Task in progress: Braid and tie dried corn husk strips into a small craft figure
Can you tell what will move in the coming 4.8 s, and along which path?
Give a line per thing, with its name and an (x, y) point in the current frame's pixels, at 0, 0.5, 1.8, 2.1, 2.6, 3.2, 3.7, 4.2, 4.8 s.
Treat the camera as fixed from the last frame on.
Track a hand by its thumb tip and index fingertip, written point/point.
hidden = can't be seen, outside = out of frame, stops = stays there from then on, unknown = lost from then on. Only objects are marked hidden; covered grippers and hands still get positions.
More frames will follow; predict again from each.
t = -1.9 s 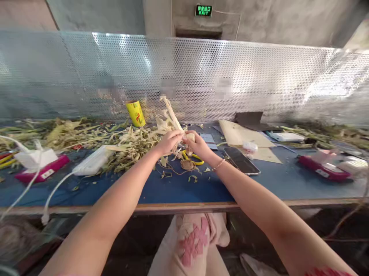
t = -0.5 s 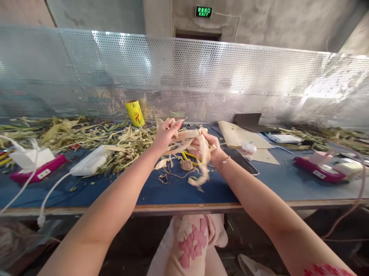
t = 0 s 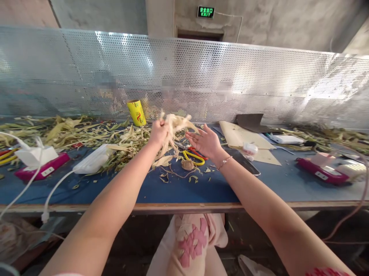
bundle of pale corn husks: (173, 126) (135, 123) (136, 134) stops
pale corn husk strip: hidden hidden (153, 119) (158, 122) (177, 134) (189, 130) (203, 127) (188, 136) (182, 148)
round brown husk stub: (187, 164) (187, 164) (164, 125) (170, 130) (184, 142) (172, 137) (167, 156) (167, 156) hidden
left hand: (169, 124)/(164, 126) (143, 123)/(141, 119) (160, 117)/(160, 120) (167, 122)/(166, 123) (183, 136)/(181, 133) (176, 129)/(176, 133) (138, 121)/(139, 123) unknown
right hand: (203, 125)/(195, 128) (196, 133)/(194, 133) (185, 142)/(186, 142) (198, 130)/(200, 131) (188, 137)/(187, 139) (186, 138)/(190, 141) (199, 129)/(201, 131) (186, 140)/(187, 138) (189, 135)/(189, 134)

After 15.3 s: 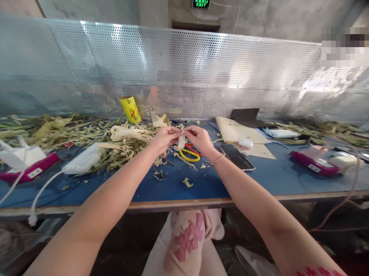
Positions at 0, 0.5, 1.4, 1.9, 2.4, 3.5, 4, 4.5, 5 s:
pale corn husk strip: (182, 141) (181, 142) (182, 142) (180, 141) (180, 142) (180, 142) (168, 130) stops
left hand: (183, 133)/(179, 132) (181, 136)/(179, 132) (182, 135)/(181, 136) (181, 135)/(178, 134) (180, 137)/(178, 136) (180, 140)/(179, 136) (167, 126)/(168, 127) (168, 129)/(166, 128) (164, 127)/(164, 126)
right hand: (184, 133)/(181, 134) (183, 135)/(182, 137) (184, 135)/(181, 134) (181, 135)/(180, 134) (180, 137)/(179, 137) (179, 137)/(180, 132) (187, 154)/(189, 148) (186, 153)/(188, 148) (186, 150)/(188, 150)

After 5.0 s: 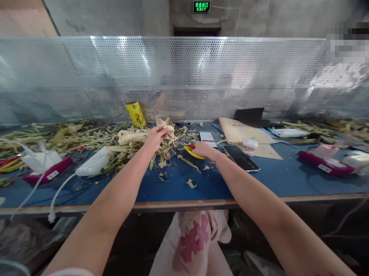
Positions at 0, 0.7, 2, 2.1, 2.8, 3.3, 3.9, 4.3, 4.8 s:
pale corn husk strip: (170, 130) (159, 124) (168, 133) (168, 132) (182, 136) (183, 136) stops
left hand: (168, 129)/(167, 129) (159, 124)/(155, 126) (168, 129)/(165, 129) (168, 129)/(166, 129) (187, 135)/(184, 136) (186, 136)/(180, 136) (185, 133)/(181, 134) (185, 135)/(183, 136) (184, 136)/(183, 139)
right hand: (189, 151)/(191, 151) (179, 148)/(187, 150) (182, 144)/(189, 150) (184, 145)/(191, 149) (183, 141)/(179, 134) (184, 140)/(180, 135) (184, 136)/(182, 135) (183, 135)/(183, 135) (184, 135)/(185, 134)

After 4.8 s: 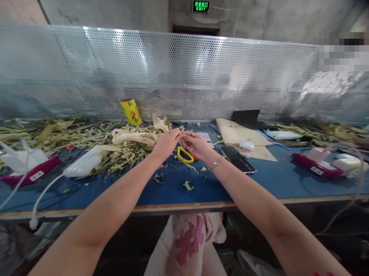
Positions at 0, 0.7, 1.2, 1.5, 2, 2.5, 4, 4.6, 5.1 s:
pale corn husk strip: (182, 134) (183, 135) (183, 136) (183, 135) (181, 134) (188, 133) (199, 125) stops
left hand: (182, 137)/(181, 139) (185, 137)/(182, 136) (185, 138)/(182, 138) (184, 137)/(181, 136) (181, 134)/(179, 135) (176, 160)/(176, 156) (153, 132)/(156, 129) (150, 140)/(153, 138) (158, 134)/(160, 135)
right hand: (182, 135)/(183, 134) (182, 134)/(184, 135) (183, 136)/(184, 135) (183, 135)/(185, 135) (184, 133)/(186, 134) (189, 132)/(191, 132) (202, 125)/(204, 125) stops

